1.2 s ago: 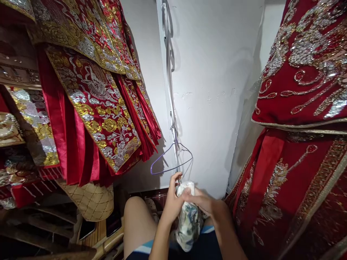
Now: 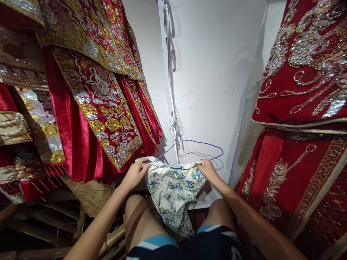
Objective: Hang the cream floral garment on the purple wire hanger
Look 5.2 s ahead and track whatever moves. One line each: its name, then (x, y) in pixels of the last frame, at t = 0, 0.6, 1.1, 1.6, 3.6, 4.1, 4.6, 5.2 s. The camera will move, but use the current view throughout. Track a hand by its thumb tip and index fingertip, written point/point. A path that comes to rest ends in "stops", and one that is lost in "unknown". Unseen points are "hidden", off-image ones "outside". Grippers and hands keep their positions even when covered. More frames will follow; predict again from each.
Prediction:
cream floral garment: (173, 192) (184, 190) (191, 181) (184, 187) (175, 186) (173, 186) (176, 180) (174, 181)
purple wire hanger: (184, 149) (182, 146) (180, 144) (173, 146) stops
left hand: (151, 165)/(150, 172) (161, 154)/(166, 152) (158, 155)/(157, 159) (148, 163)/(148, 161) unknown
right hand: (197, 166)/(200, 169) (210, 157)/(214, 146) unknown

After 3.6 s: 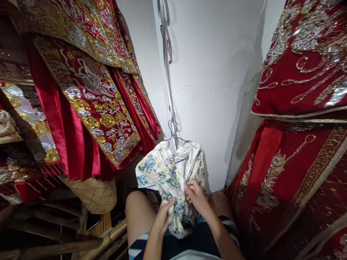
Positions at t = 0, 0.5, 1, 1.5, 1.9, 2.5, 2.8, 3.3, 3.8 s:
cream floral garment: (175, 181) (172, 181) (175, 175) (173, 176) (176, 181) (176, 192) (182, 190) (188, 210) (182, 194)
right hand: (185, 185)/(186, 188) (182, 187)/(185, 194) (175, 187)/(177, 196) (172, 148)/(171, 154) (173, 154)/(175, 161) (182, 179)/(185, 187) (186, 173)/(184, 181) (189, 199)/(187, 192) (191, 159)/(189, 155)

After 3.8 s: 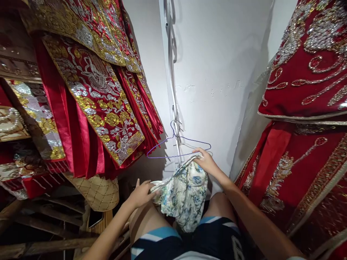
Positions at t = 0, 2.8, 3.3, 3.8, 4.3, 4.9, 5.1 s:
cream floral garment: (184, 194) (155, 214) (168, 202) (178, 177) (175, 179) stops
purple wire hanger: (178, 146) (164, 169) (175, 160) (175, 138) (181, 144) stops
left hand: (158, 192)/(155, 191) (193, 166)/(189, 166) (185, 156)/(188, 160) (168, 184)/(167, 178) (178, 196)/(172, 188) stops
right hand: (194, 159)/(192, 155) (190, 179)/(187, 172) (217, 164)/(214, 170) (205, 146)/(202, 149) (179, 190)/(183, 192) (183, 188)/(187, 192) (184, 187)/(189, 197)

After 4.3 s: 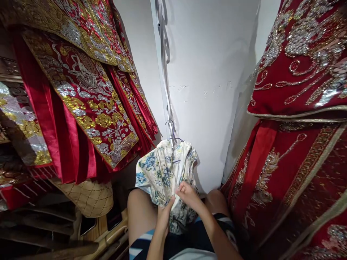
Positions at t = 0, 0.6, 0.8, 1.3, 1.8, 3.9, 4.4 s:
cream floral garment: (171, 179) (171, 179) (170, 179) (169, 180) (177, 173) (184, 201) (182, 197)
left hand: (174, 196)/(168, 188) (172, 195)/(166, 189) (172, 195)/(165, 189) (160, 201)/(145, 197) (182, 190)/(181, 196) (179, 175)/(182, 177) (162, 215)/(166, 217)
right hand: (175, 190)/(179, 192) (179, 188)/(183, 192) (180, 187)/(185, 197) (184, 186)/(187, 194) (184, 168)/(184, 174) (183, 176)/(176, 184) (183, 164)/(179, 157)

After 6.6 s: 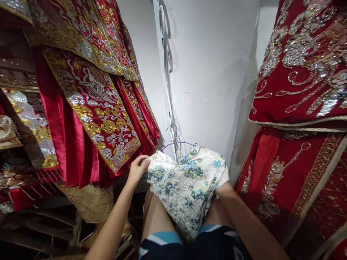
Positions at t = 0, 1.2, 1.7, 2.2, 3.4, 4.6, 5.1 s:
cream floral garment: (186, 186) (161, 180) (172, 189) (176, 189) (173, 179) (182, 182) (199, 201)
purple wire hanger: (176, 144) (161, 133) (167, 136) (172, 139) stops
left hand: (150, 160)/(149, 159) (189, 215)/(181, 235) unknown
right hand: (208, 152)/(205, 148) (201, 206)/(187, 212) (198, 180)/(194, 185) (183, 186)/(186, 196) (177, 154)/(177, 159) (182, 181)/(184, 188) unknown

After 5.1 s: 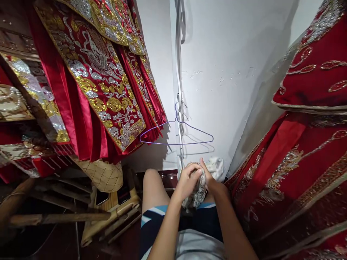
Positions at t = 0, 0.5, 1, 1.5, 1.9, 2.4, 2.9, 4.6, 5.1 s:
cream floral garment: (203, 182) (193, 184) (174, 170) (180, 171) (180, 172) (188, 166) (184, 163) (188, 169) (177, 166)
purple wire hanger: (177, 133) (177, 133) (177, 133) (189, 131) (183, 132) (179, 124) (179, 125) (180, 133) (180, 133)
left hand: (200, 169)/(202, 171) (180, 184)/(174, 187) (146, 156)/(146, 160) (151, 141)/(153, 143) (153, 135)/(160, 131) (151, 128)/(149, 127) (154, 130)/(150, 135) (180, 176)/(178, 171) (181, 178)/(178, 171)

